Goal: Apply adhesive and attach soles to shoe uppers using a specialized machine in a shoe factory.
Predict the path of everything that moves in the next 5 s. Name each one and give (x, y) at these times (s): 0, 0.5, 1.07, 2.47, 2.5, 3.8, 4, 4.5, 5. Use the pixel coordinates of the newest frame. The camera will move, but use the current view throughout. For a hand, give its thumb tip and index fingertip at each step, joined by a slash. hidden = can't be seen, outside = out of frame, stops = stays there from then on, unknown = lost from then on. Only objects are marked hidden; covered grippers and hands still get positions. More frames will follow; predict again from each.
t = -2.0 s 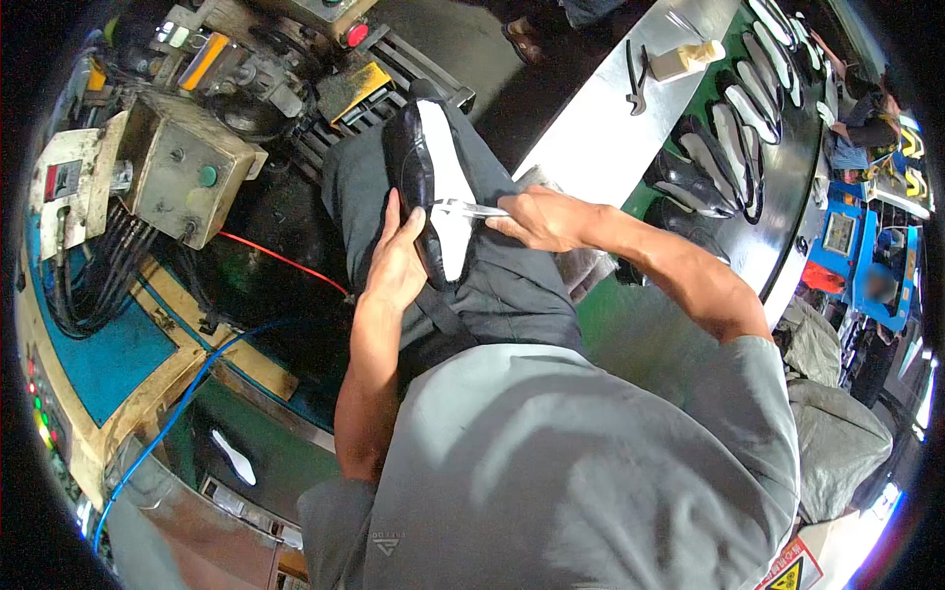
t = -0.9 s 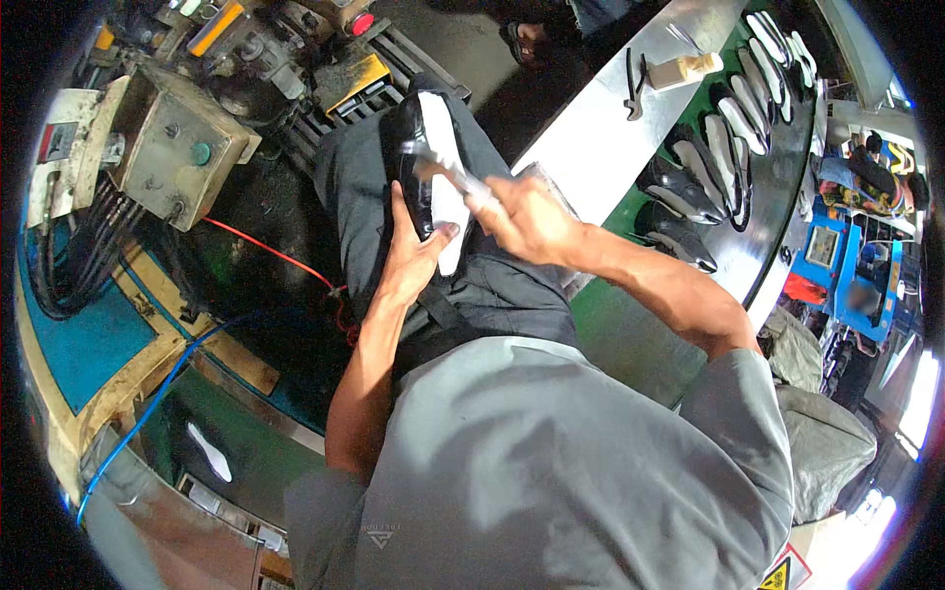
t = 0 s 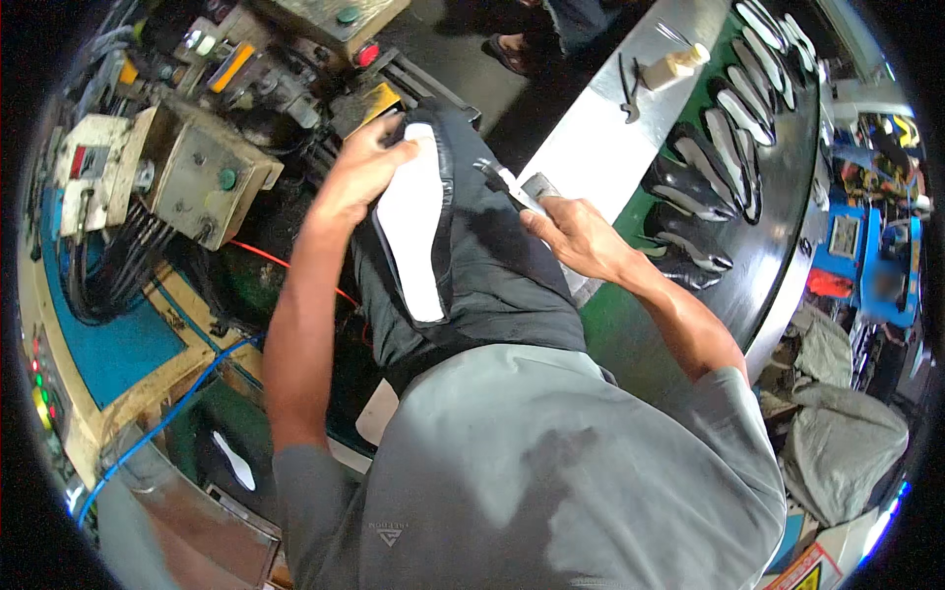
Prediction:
black shoe with white insole: (415, 221) (454, 200) (457, 197) (461, 212) (461, 213) (469, 200) (466, 198) (498, 170) (483, 191)
silver lasting pliers: (512, 187) (474, 233) (489, 228) (504, 182) (504, 176) (581, 204) (593, 208) stops
left hand: (419, 149)/(406, 125) (458, 259)/(418, 214) (442, 230)/(425, 205) (473, 214)/(451, 161) (473, 218)/(450, 161) (483, 220)/(496, 171) (509, 208)/(518, 156) (550, 221)/(524, 95) (482, 138)/(465, 78)
right hand: (527, 215)/(542, 229) (496, 249)/(505, 232) (513, 244)/(530, 233) (532, 203)/(531, 180) (534, 201)/(532, 179) (558, 206)/(579, 155) (520, 227)/(526, 163) (470, 196)/(499, 138) (493, 259)/(502, 209)

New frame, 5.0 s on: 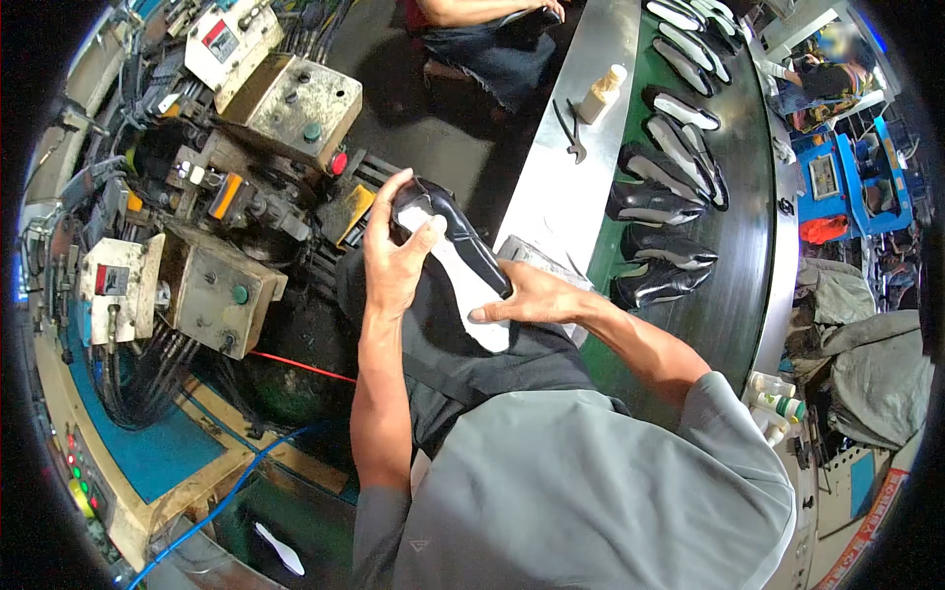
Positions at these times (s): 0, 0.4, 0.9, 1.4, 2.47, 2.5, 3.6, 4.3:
black shoe with white insole: (455, 265) (467, 283) (472, 290) (482, 297) (448, 292) (440, 279) (178, 174) (217, 188)
left hand: (438, 222)/(413, 176) (421, 240)/(422, 203) (408, 220)/(435, 212) (431, 233)/(436, 211) (396, 232)/(403, 222) (383, 237)/(390, 227) (346, 272)/(327, 267) (338, 281)/(325, 282)
right hand: (479, 320)/(480, 276) (450, 234)/(436, 197) (422, 221)/(414, 223) (433, 222)/(423, 225) (461, 306)/(435, 259) (473, 338)/(436, 286) (217, 217)/(187, 189) (284, 223)/(281, 203)

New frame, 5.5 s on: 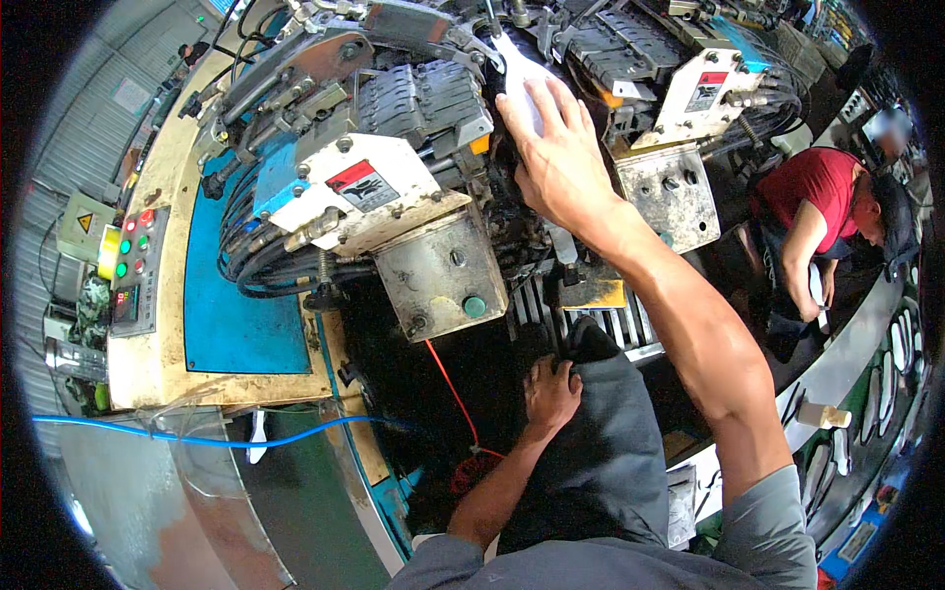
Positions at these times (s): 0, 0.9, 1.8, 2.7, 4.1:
black shoe with white insole: (529, 96) (557, 136) stops
black shoe with white insole: hidden (699, 552) (669, 567) (631, 552) (638, 540)
left hand: (576, 377)/(567, 363) (551, 348)/(544, 332) (624, 406)/(637, 383) (598, 444)/(602, 419) (599, 576)/(618, 502)
right hand: (529, 151)/(505, 97) (710, 551)/(723, 541) (663, 570)/(689, 575) (639, 493)/(640, 475) (608, 511)/(667, 469)

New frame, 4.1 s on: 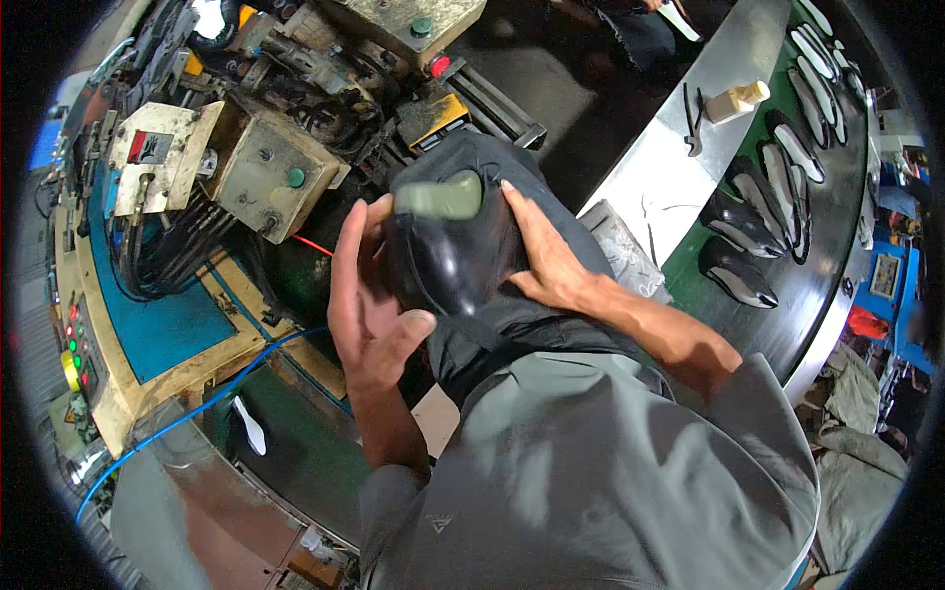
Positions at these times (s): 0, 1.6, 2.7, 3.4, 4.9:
black shoe with white insole: (450, 243) (480, 219) (486, 216) (488, 220) (480, 215)
silver lasting pliers: (656, 218) (664, 215) (490, 191) (496, 142) (485, 259)
left hand: (433, 316)/(368, 202) (476, 244)/(487, 221) (487, 224)/(453, 198) (473, 201)/(455, 193) (509, 276)/(462, 234)
right hand: (500, 274)/(505, 182) (672, 219)/(671, 227) (512, 201)/(529, 189) (511, 167)/(529, 169) (508, 270)/(534, 260)

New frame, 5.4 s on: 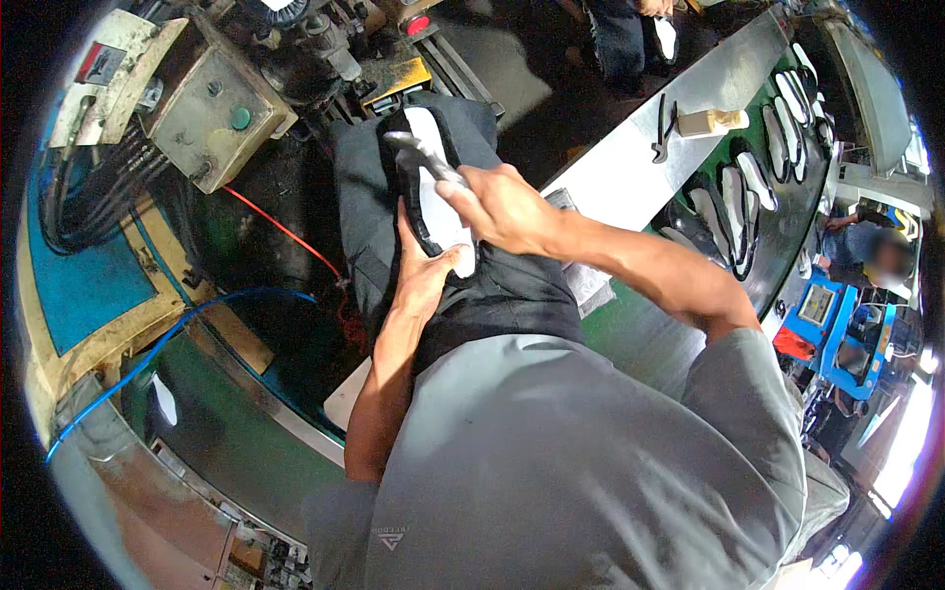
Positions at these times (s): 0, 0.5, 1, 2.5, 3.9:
black shoe with white insole: (436, 189) (408, 207) (447, 168) (457, 178) (462, 188)
silver lasting pliers: (433, 162) (498, 127) (520, 205) (490, 179) (495, 159)
left hand: (464, 250)/(414, 197) (371, 152)/(369, 90) (446, 230)/(423, 170) (448, 203)/(414, 171) (467, 181)/(432, 135)
right hand: (440, 203)/(470, 205) (501, 152)/(520, 180) (522, 227)/(534, 229) (515, 193)/(518, 182) (530, 179)/(528, 161)

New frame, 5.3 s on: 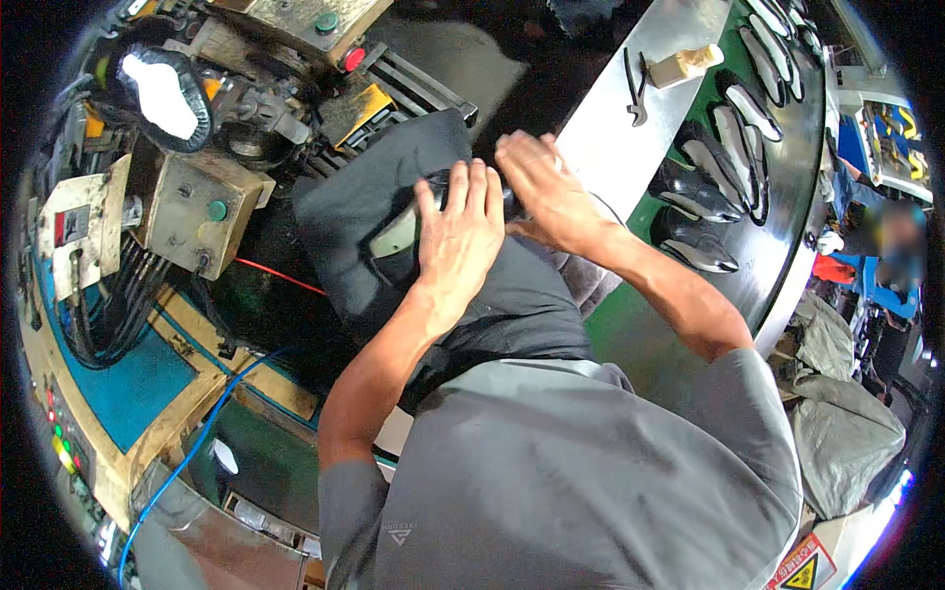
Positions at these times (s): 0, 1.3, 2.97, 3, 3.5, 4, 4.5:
black shoe with white insole: (162, 96) (162, 96) (162, 96) (162, 96) (162, 96) (162, 96) (145, 104)
black shoe with white insole: (436, 218) (444, 263) (442, 270) (448, 272) (464, 258) (443, 211) (235, 50)
left hand: (480, 211)/(492, 171) (396, 220)/(361, 170) (390, 171)/(397, 151) (404, 170)/(408, 148) (395, 173)/(411, 155) (371, 160)/(384, 149) (145, 103)/(157, 92)
right hand: (518, 220)/(503, 153) (406, 225)/(403, 160) (400, 175)/(378, 170) (412, 178)/(388, 168) (420, 198)/(407, 163) (501, 286)/(447, 259) (314, 122)/(227, 85)

